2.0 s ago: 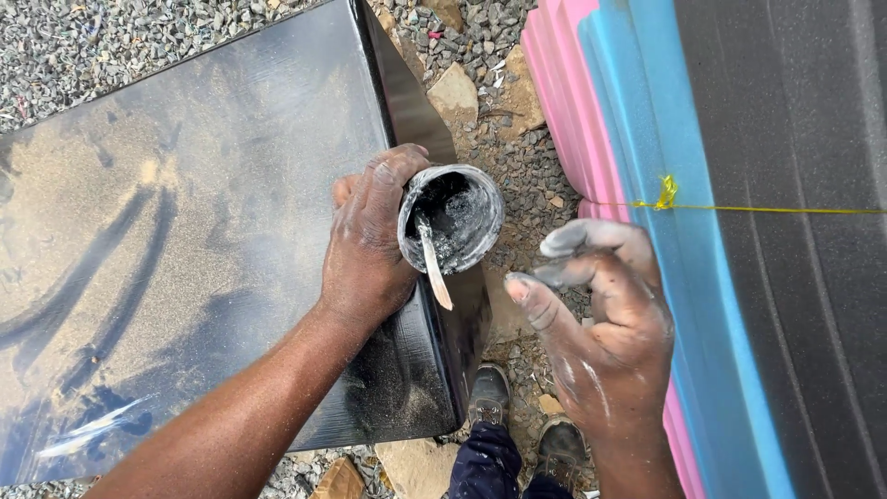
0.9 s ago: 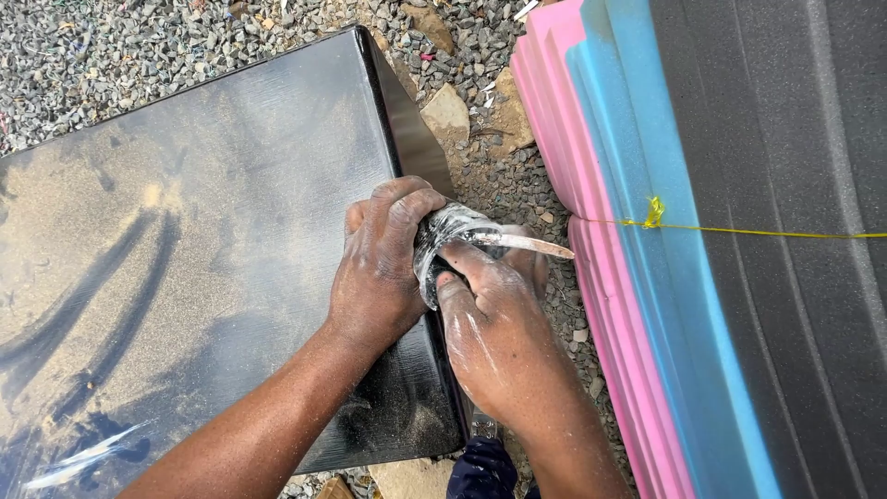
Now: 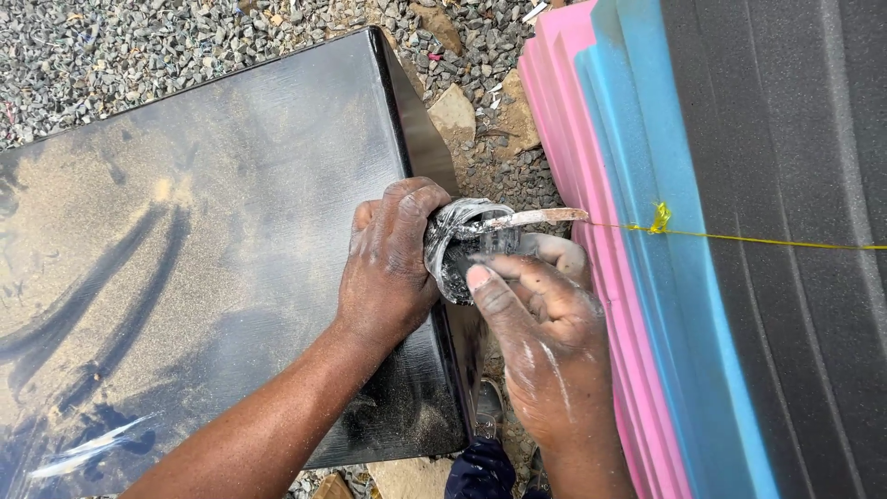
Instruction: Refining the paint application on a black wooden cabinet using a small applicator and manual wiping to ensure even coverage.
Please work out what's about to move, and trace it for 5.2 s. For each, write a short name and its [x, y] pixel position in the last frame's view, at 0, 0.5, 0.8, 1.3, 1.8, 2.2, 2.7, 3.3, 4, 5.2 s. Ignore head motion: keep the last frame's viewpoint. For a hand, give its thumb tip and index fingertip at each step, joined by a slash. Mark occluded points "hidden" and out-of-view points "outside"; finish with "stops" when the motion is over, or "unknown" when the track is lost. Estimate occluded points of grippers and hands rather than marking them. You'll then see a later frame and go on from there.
clear plastic cup of black paste with a stirring stick: [466, 248] [465, 244] [374, 205] [366, 198] [346, 197] [334, 201] [286, 19] outside outside outside
left hand: [456, 244]/[450, 206] [449, 236]/[444, 201] [429, 218]/[411, 189] [421, 210]/[397, 174] [401, 210]/[386, 183] [385, 206]/[380, 190] [336, 29]/[317, 15] outside outside outside
right hand: [479, 278]/[474, 271] [506, 308]/[487, 286] [517, 292]/[507, 285] [474, 279]/[463, 267] [482, 310]/[467, 271] [489, 311]/[484, 267] [452, 245]/[465, 196] [392, 78]/[425, 33] [416, 66]/[407, 41] [425, 63]/[372, 35]

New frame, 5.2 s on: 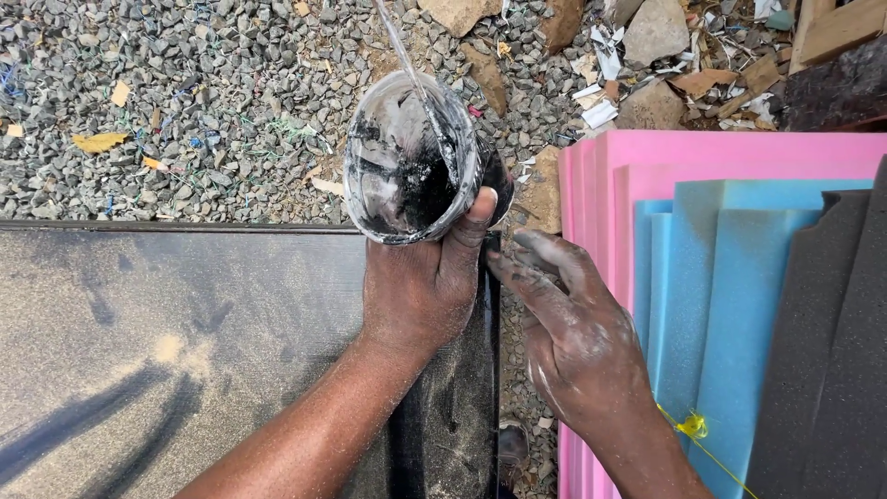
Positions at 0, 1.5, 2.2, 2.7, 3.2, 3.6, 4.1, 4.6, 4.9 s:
clear plastic cup of black paste with a stirring stick: [423, 164] [417, 161] [273, 104] [286, 139] [307, 180] [301, 165] [306, 172] [322, 155] [334, 125]
left hand: [489, 210]/[468, 160] [481, 197]/[467, 160] [318, 146]/[297, 164] [333, 169]/[310, 150] [349, 199]/[325, 193] [352, 184]/[323, 149] [353, 194]/[323, 181] [347, 187]/[327, 174] [354, 171]/[329, 154]
right hand: [547, 307]/[495, 261] [550, 363]/[527, 352] [506, 235]/[502, 219] [452, 260]/[480, 175] [458, 230]/[503, 127] [466, 201]/[509, 97] [448, 224]/[496, 133] [485, 222]/[480, 162] [465, 216]/[466, 222]

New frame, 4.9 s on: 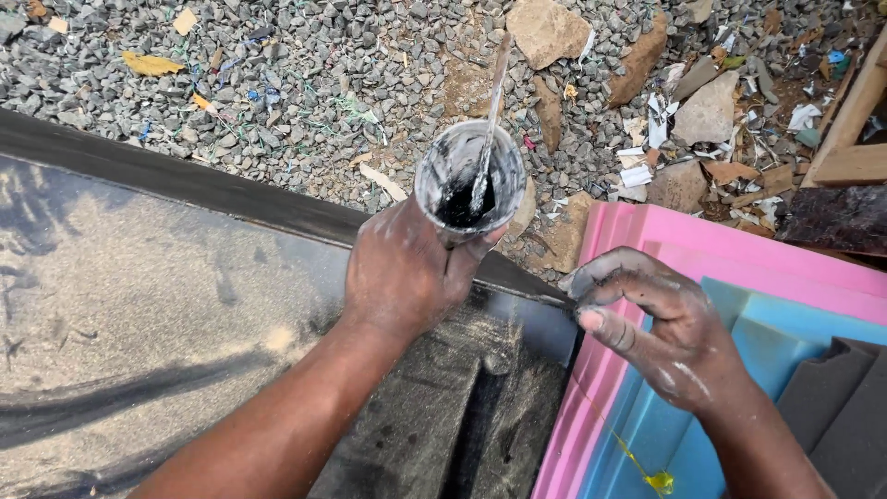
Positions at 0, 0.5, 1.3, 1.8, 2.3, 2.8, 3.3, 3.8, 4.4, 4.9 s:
clear plastic cup of black paste with a stirring stick: [470, 182] [484, 170] [218, 128] [226, 149] [228, 157] [231, 153] [303, 203] [366, 215] [378, 232] [417, 227]
left hand: [483, 232]/[450, 199] [501, 230]/[431, 156] [287, 173]/[277, 151] [267, 175]/[265, 158] [276, 184]/[267, 169] [280, 188]/[262, 178] [332, 239]/[326, 187] [387, 258]/[385, 199] [406, 279]/[397, 220] [439, 274]/[432, 208]
right hand: [588, 313]/[578, 310] [595, 334]/[570, 302] [502, 301]/[552, 230] [364, 243]/[408, 147] [377, 261]/[398, 164] [431, 240]/[453, 150] [468, 265]/[493, 182] [479, 290]/[492, 201] [514, 281]/[553, 178] [541, 302]/[546, 204]

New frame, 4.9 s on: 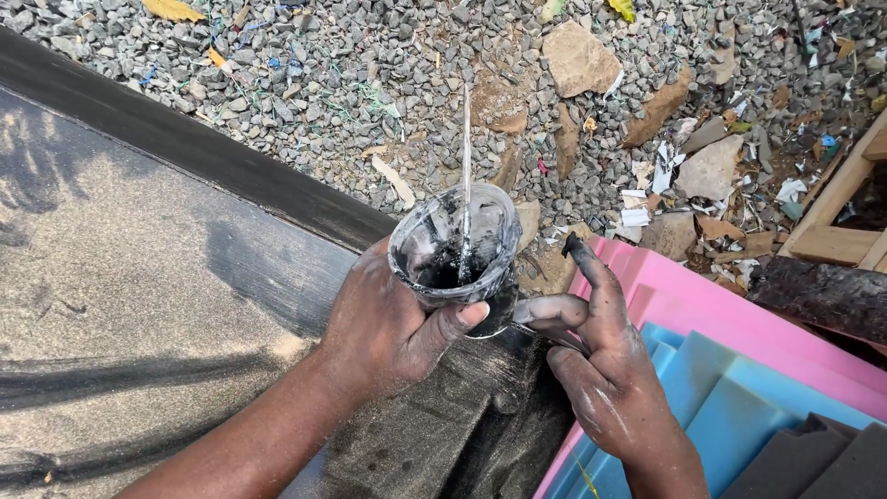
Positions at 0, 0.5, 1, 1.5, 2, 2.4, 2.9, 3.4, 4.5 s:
clear plastic cup of black paste with a stirring stick: [459, 255] [456, 261] [514, 285] [525, 288] [276, 212] [234, 155] [243, 157] [150, 229] outside
left hand: [479, 311]/[474, 236] [476, 316]/[474, 251] [537, 341]/[522, 280] [546, 349]/[536, 279] [324, 273]/[330, 183] [245, 200]/[235, 141] [250, 209]/[252, 177] [189, 282]/[205, 214] outside/[349, 497]
right hand: [561, 347]/[580, 249] [565, 346]/[588, 250] [598, 369]/[609, 281] [597, 373]/[612, 288] [589, 360]/[637, 263] [379, 298]/[426, 165] [365, 275]/[437, 156] [365, 455]/[392, 386] outside

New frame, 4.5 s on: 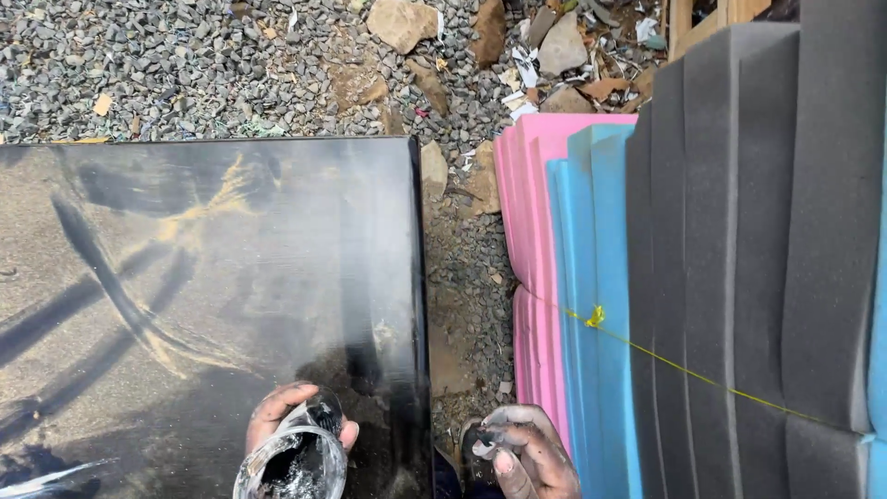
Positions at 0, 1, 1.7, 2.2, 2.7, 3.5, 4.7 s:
clear plastic cup of black paste with a stirring stick: [295, 455] outside outside outside outside outside hidden
left hand: [355, 432]/[315, 391] outside unknown
right hand: [500, 448]/[481, 441] [649, 481]/[599, 476] outside unknown

